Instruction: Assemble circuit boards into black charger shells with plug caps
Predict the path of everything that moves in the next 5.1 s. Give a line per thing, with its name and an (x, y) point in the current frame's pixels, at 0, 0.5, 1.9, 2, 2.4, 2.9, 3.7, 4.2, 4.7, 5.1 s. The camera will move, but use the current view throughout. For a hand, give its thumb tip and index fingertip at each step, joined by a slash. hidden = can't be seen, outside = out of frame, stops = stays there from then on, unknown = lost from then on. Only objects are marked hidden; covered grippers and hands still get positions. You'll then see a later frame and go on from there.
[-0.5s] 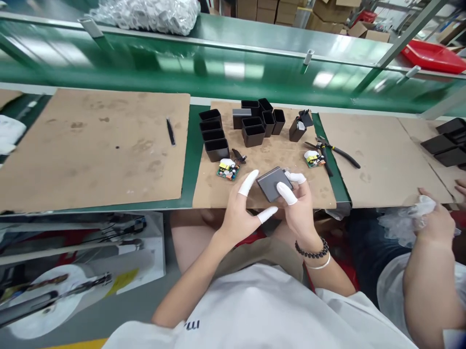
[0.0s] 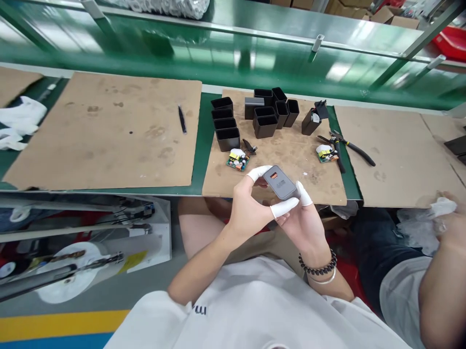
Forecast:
black charger with board and plug cap: (281, 184) (283, 190) (280, 172) (285, 176) (290, 165) (291, 177) (272, 171) (298, 88) (302, 69) (303, 62)
left hand: (292, 198)/(274, 169) (285, 206)/(278, 176) (278, 186)/(273, 170) (281, 187)/(275, 171) (274, 194)/(259, 157) (295, 194)/(282, 162) (248, 160)/(264, 177) (276, 182)/(270, 164) (266, 179)/(272, 177) (269, 179)/(273, 172)
right hand: (294, 179)/(276, 190) (295, 201)/(308, 172) (279, 183)/(275, 174) (275, 186)/(276, 177) (282, 178)/(284, 172) (290, 178)/(279, 182) (297, 184)/(289, 186) (289, 104)/(291, 80) (287, 65)/(292, 57) (285, 85)/(278, 83)

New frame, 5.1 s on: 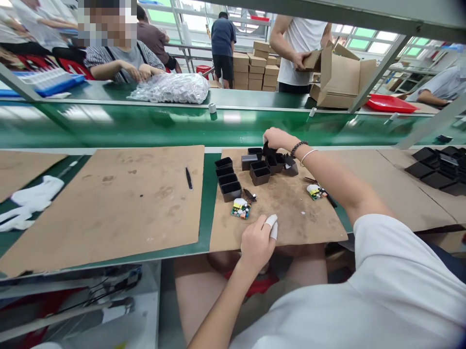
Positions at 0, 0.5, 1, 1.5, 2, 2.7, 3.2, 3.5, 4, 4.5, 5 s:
black charger shell: (269, 151) (287, 254) (283, 251) (295, 236) (297, 236) (294, 231) (291, 226) (290, 233) (286, 242) stops
circuit board with wired plug cap: (315, 191) (315, 191) (317, 191) (315, 224) (312, 232) (310, 229) (301, 220) (303, 230) (306, 242) stops
left hand: (271, 223)/(273, 216) (302, 270)/(295, 236) (300, 265)/(284, 229) (314, 256)/(288, 208) (317, 254)/(300, 207) (316, 251)/(296, 207) (315, 244)/(290, 204) (315, 256)/(293, 212) (313, 263)/(296, 217) (314, 262)/(302, 217) (315, 262)/(304, 220)
right hand: (270, 144)/(265, 142) (298, 222)/(286, 228) (313, 200)/(315, 197) (318, 246)/(314, 207) (314, 254)/(312, 213) (313, 256)/(309, 213) (303, 238)/(301, 206) (309, 253)/(306, 217) (307, 263)/(313, 232) (311, 263)/(316, 231) (311, 261)/(319, 232)

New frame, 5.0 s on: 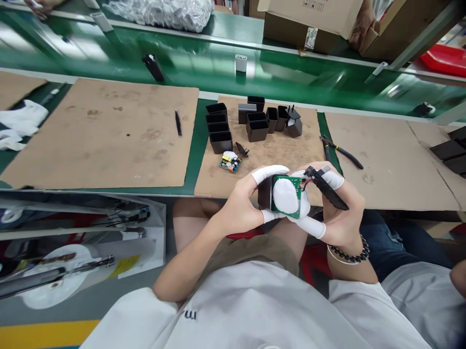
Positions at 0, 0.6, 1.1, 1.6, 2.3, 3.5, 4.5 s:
black charger shell: (266, 193) (269, 201) (268, 202) (267, 199) (264, 202) (267, 205) (264, 202)
circuit board with wired plug cap: (287, 195) (290, 206) (289, 207) (283, 202) (280, 205) (295, 215) (282, 208)
left hand: (291, 214)/(290, 172) (293, 227)/(297, 181) (293, 231)/(296, 181) (292, 231)/(290, 177) (289, 238)/(287, 179) (290, 241)/(286, 184) (288, 227)/(290, 181)
right hand: (288, 212)/(300, 182) (291, 221)/(303, 190) (289, 220)/(301, 193) (287, 222)/(299, 190) (279, 224)/(293, 182) (272, 242)/(301, 195) (276, 232)/(297, 195)

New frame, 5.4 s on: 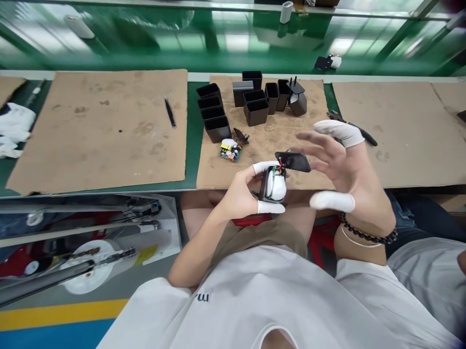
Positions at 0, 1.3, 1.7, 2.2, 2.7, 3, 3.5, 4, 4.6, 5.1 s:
black charger shell: (271, 185) (330, 149) (322, 154) (326, 154) (305, 157) (306, 157) (307, 155) (304, 156) (311, 153) (301, 167)
circuit board with wired plug cap: (329, 62) (329, 62) (315, 34) (305, 118) (255, 146) stops
left hand: (289, 212)/(282, 166) (299, 48)/(297, 36) (329, 43)/(327, 31) (274, 113)/(273, 123) (302, 167)/(310, 145) (307, 162)/(318, 150) (320, 163)/(316, 148) (307, 152)/(310, 139) (290, 144)/(300, 133) (302, 182)/(296, 145)
right hand: (297, 207)/(296, 144) (323, 152)/(321, 145) (321, 157)/(317, 151) (327, 153)/(323, 152) (301, 159)/(305, 149) (301, 159)/(312, 145) (303, 159)/(310, 149) (301, 160)/(301, 149) (309, 157)/(311, 151) (312, 156)/(299, 158)

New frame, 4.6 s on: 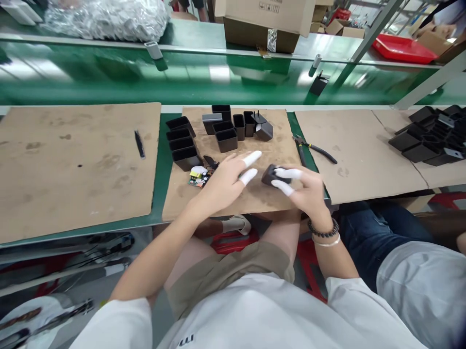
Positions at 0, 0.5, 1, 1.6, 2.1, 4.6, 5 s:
black charger shell: (275, 176) (264, 191) (246, 206) (193, 215) (226, 84) (51, 118) (51, 118)
circuit board with wired plug cap: (224, 172) (224, 172) (224, 172) (224, 172) (224, 172) (188, 240) (187, 243)
black charger shell: (221, 111) (221, 111) (221, 111) (221, 111) (221, 111) hidden (221, 210)
left hand: (254, 170)/(264, 158) (267, 206)/(258, 172) (262, 225)/(246, 185) (199, 212)/(223, 210) (190, 186)/(199, 187) unknown
right hand: (274, 180)/(275, 175) (274, 181)/(265, 181) (266, 191)/(258, 194) (222, 215)/(199, 198) (211, 81)/(217, 74) (208, 247)/(189, 224) (206, 247)/(189, 220)

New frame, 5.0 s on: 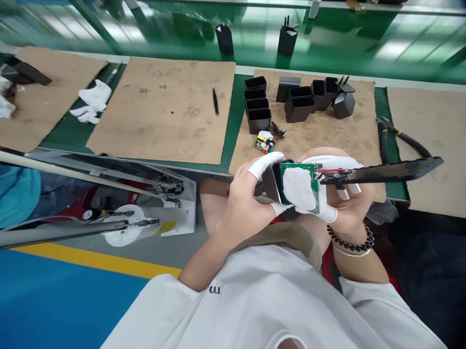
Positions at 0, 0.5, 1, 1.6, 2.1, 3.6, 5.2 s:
circuit board with wired plug cap: (300, 187) (339, 189) (313, 194) (296, 183) (292, 186) (280, 190) (285, 182)
black charger shell: (274, 182) (288, 188) (281, 186) (272, 181) (272, 183) (267, 188) (269, 184)
left hand: (293, 199)/(282, 156) (312, 209)/(296, 162) (315, 206)/(303, 161) (299, 198)/(292, 158) (298, 199)/(292, 160) (285, 202)/(282, 169) (275, 193)/(281, 166)
right hand: (303, 199)/(305, 166) (333, 201)/(332, 167) (307, 209)/(311, 173) (296, 196)/(306, 171) (291, 199)/(301, 174) (283, 215)/(302, 155) (284, 192)/(282, 164)

